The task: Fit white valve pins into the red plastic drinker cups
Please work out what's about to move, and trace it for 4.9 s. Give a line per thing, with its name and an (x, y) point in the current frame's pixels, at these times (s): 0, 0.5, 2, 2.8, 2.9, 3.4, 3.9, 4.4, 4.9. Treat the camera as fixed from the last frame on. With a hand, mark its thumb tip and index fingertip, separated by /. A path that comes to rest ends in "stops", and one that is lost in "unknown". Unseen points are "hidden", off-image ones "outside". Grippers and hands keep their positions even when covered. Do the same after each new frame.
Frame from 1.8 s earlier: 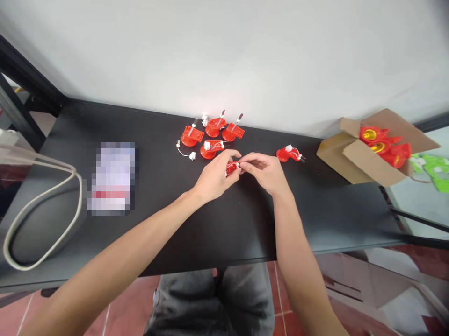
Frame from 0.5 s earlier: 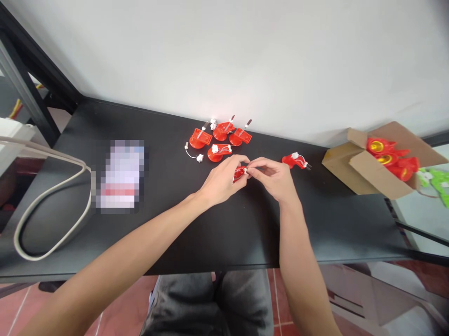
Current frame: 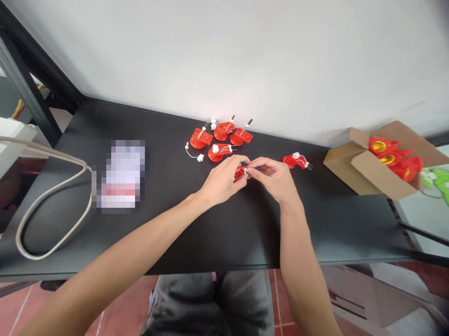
red plastic drinker cup: (239, 173) (238, 173) (233, 166) (234, 169) (233, 169) (232, 178) stops
left hand: (246, 176)/(249, 166) (244, 177)/(249, 165) (243, 160)/(248, 164) (242, 161)/(248, 163) (242, 162)/(247, 164) (243, 168)/(250, 171) (243, 167)/(252, 172) (242, 169)/(251, 173) (242, 165)/(253, 170)

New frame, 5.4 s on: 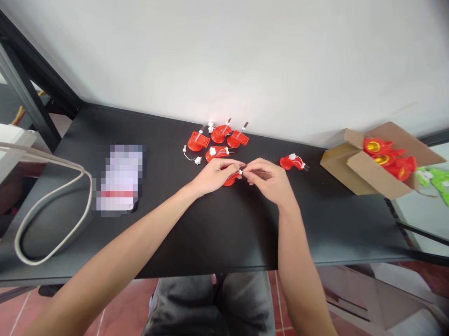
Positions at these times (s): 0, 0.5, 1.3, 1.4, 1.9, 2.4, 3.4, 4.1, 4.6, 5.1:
left hand: (241, 165)/(250, 171) (245, 174)/(250, 166) (246, 175)/(249, 166) (247, 176)/(249, 167) (246, 177)/(250, 169) (245, 178)/(251, 169) (242, 175)/(248, 163) (242, 178)/(246, 163) (239, 179)/(247, 161) (238, 176)/(251, 159)
right hand: (243, 173)/(243, 175) (246, 173)/(245, 174) (243, 174)/(244, 179) (244, 174)/(244, 179) (247, 176)/(245, 181) (249, 173)/(245, 182) (245, 171)/(243, 173) (244, 171)/(243, 172) (249, 166)/(247, 165) (248, 175)/(241, 162)

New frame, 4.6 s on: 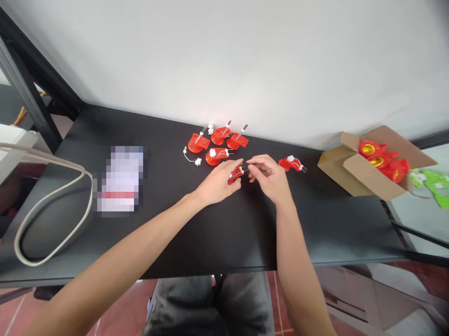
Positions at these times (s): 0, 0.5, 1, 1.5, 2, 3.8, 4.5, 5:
red plastic drinker cup: (235, 175) (236, 174) (237, 171) (207, 163) stops
white valve pin with wires: (192, 160) (192, 160) (192, 160) (192, 160) (192, 160) hidden hidden (280, 168)
left hand: (238, 180)/(246, 162) (238, 177)/(250, 161) (238, 175)/(248, 162) (244, 183)/(249, 185) (242, 181)/(248, 182) (241, 189)/(242, 191) (236, 186)/(245, 185) (239, 182)/(246, 184)
right hand: (248, 167)/(246, 166) (247, 176)/(240, 164) (242, 175)/(241, 167) (236, 180)/(230, 166) (245, 166)/(245, 161) (187, 169)/(179, 175) (179, 179)/(159, 177) (272, 158)/(264, 157)

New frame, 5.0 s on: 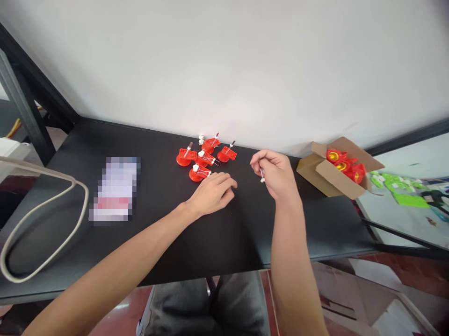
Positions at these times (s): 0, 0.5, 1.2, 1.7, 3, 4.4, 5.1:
red plastic drinker cup: (226, 154) (227, 156) (232, 178) (236, 186) stops
white valve pin with wires: (262, 175) (243, 168) (253, 200) (246, 186) (242, 173) (235, 178) (235, 176)
left hand: (229, 188)/(235, 190) (227, 186)/(232, 188) (234, 186)/(238, 163) (235, 192)/(245, 169) (236, 192)/(237, 170) (235, 192)/(237, 177) (235, 192)/(235, 179)
right hand: (256, 166)/(249, 165) (229, 160)/(230, 155) (252, 197)/(253, 182) (247, 176)/(247, 170) (241, 173)/(240, 169) (233, 177)/(233, 178) (233, 175)/(234, 174)

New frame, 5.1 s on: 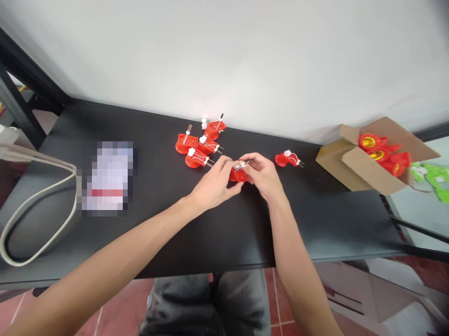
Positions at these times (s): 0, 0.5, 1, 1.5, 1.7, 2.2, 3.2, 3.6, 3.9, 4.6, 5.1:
white valve pin with wires: (240, 165) (243, 165) (239, 169) (238, 173) (238, 173) (239, 172) (235, 178) (233, 180) (232, 182) (233, 175) (233, 177)
left hand: (240, 183)/(241, 169) (238, 187)/(247, 157) (239, 186)/(245, 162) (240, 182)/(243, 162) (239, 182)/(243, 164) (239, 181)/(243, 163) (239, 179)/(243, 165) (239, 175)/(243, 167) stops
right hand: (238, 164)/(240, 162) (250, 171)/(246, 168) (242, 177)/(240, 178) (248, 173)/(245, 169) (249, 172)/(248, 171) (246, 173)/(245, 172) (240, 172)/(241, 174) (239, 175)/(241, 177) (240, 175)/(241, 178) (240, 171)/(240, 172) (238, 178)/(238, 178)

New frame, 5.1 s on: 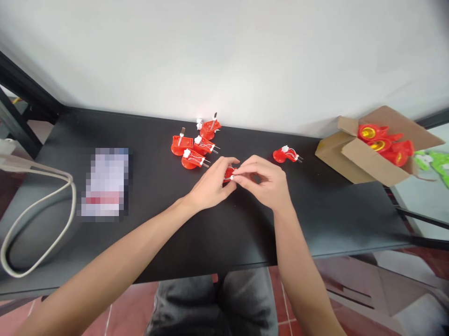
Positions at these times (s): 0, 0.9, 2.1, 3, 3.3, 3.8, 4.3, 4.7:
white valve pin with wires: (230, 177) (237, 169) (232, 169) (232, 172) stops
right hand: (235, 178)/(234, 178) (245, 173)/(244, 171) (238, 172)/(239, 176) (236, 175)/(244, 172) (236, 174)/(243, 169) (235, 175)/(237, 164) (240, 171)/(240, 164) (226, 141)/(223, 135)

